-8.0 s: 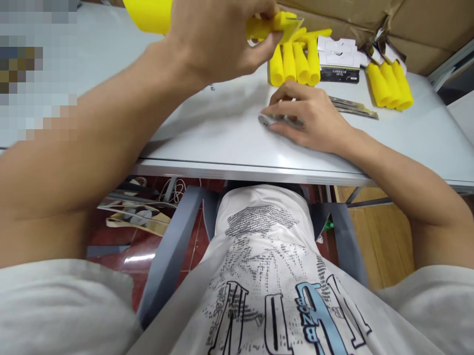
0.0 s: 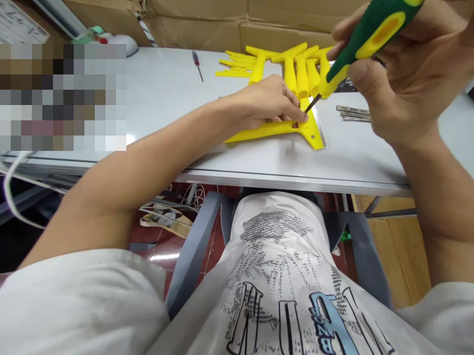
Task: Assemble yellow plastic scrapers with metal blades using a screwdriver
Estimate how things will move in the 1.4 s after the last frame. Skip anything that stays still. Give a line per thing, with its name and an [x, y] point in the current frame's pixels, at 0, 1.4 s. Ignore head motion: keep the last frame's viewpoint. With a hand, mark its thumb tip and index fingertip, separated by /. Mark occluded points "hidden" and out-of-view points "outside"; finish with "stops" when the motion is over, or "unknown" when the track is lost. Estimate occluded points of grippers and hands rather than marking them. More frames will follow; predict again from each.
yellow scraper with fitted blade: [278, 128] [273, 139]
left hand: [311, 127]/[299, 121] [286, 152]/[289, 138]

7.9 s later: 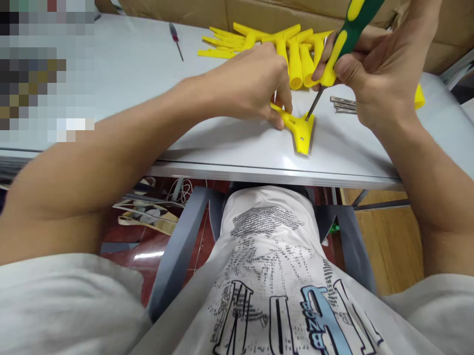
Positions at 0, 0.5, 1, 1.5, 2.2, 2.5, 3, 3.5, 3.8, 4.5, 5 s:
yellow scraper with fitted blade: [263, 110] [268, 118] [263, 113] [255, 105] [255, 28] outside outside outside outside [327, 91] [320, 83]
green and yellow screwdriver: [335, 57] [352, 39] [363, 50] [349, 86] [358, 89] stops
black and white card sleeve: hidden hidden hidden [349, 54] [346, 64] [367, 37] [331, 55] [327, 47] [340, 28] [314, 55] [292, 47]
left hand: [287, 127]/[288, 124] [283, 126]/[293, 124] [268, 124]/[294, 115] [269, 117]/[278, 123] unknown
right hand: [323, 51]/outside [350, 22]/outside [337, 93]/[324, 53] [340, 99]/[323, 91] [337, 73]/[344, 56] [371, 13]/outside [331, 56]/[342, 16] [316, 64]/[331, 41] [337, 39]/[337, 33] [312, 73]/[319, 36] [296, 91]/[299, 57]

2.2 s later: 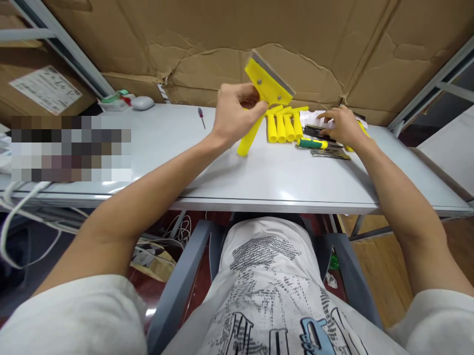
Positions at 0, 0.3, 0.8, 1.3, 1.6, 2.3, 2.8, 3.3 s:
yellow scraper with fitted blade: [253, 116] [252, 96] [250, 87] [257, 86] [263, 88] [300, 147] [297, 139] hidden
black and white card sleeve: [317, 123] [323, 113] [301, 125] [296, 123] [301, 116] [288, 130] [276, 122] hidden
right hand: [312, 129]/[315, 118] [321, 104]/[328, 92] [299, 128]/[305, 105] [291, 133]/[300, 117] [299, 123]/[303, 114] [287, 140]/[292, 116] [281, 146]/[281, 126] unknown

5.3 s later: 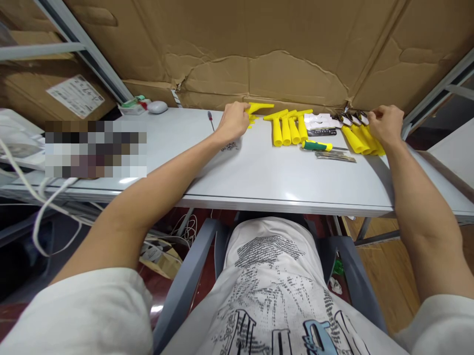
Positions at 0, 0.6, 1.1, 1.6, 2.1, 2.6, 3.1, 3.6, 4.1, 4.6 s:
yellow scraper body without blade: [252, 110] [311, 107] [303, 114] [283, 125] [269, 160] stops
steel scraper blade: hidden hidden hidden hidden hidden hidden hidden [334, 146] [310, 138] [302, 125]
left hand: [252, 118]/[253, 114] [274, 118]/[287, 99] [276, 117]/[284, 104] [263, 112]/[270, 105] [282, 159]/[289, 154] [282, 151]/[286, 149] [273, 143]/[280, 136] [272, 144]/[281, 138] [303, 148]/[301, 141] [307, 157]/[290, 151]
right hand: [371, 113]/[371, 113] [332, 110]/[332, 112] [331, 112]/[318, 121] [301, 144]/[299, 144] [297, 160]/[281, 166] [327, 159]/[322, 156] [325, 155]/[323, 158] [322, 140]/[326, 141] [313, 111]/[315, 128] [306, 127]/[309, 124]

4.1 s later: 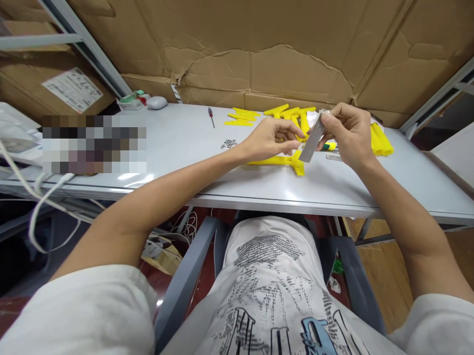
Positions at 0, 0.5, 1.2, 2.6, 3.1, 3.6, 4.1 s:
steel scraper blade: [313, 136] [305, 123] [300, 112] [309, 127] [307, 131] [311, 133] [309, 139]
spare steel scraper blade: hidden [313, 127] [332, 151] hidden hidden hidden hidden
left hand: [306, 147]/[303, 139] [310, 156]/[292, 149] [300, 130]/[289, 134] [318, 156]/[300, 149] [316, 158]/[294, 154] [322, 151]/[298, 150] [311, 169]/[294, 159]
right hand: [318, 108]/[318, 126] [309, 124]/[312, 122] [327, 148]/[335, 151] [303, 130]/[316, 132] [303, 131]/[308, 132] [311, 121]/[317, 126] [306, 129]/[313, 134]

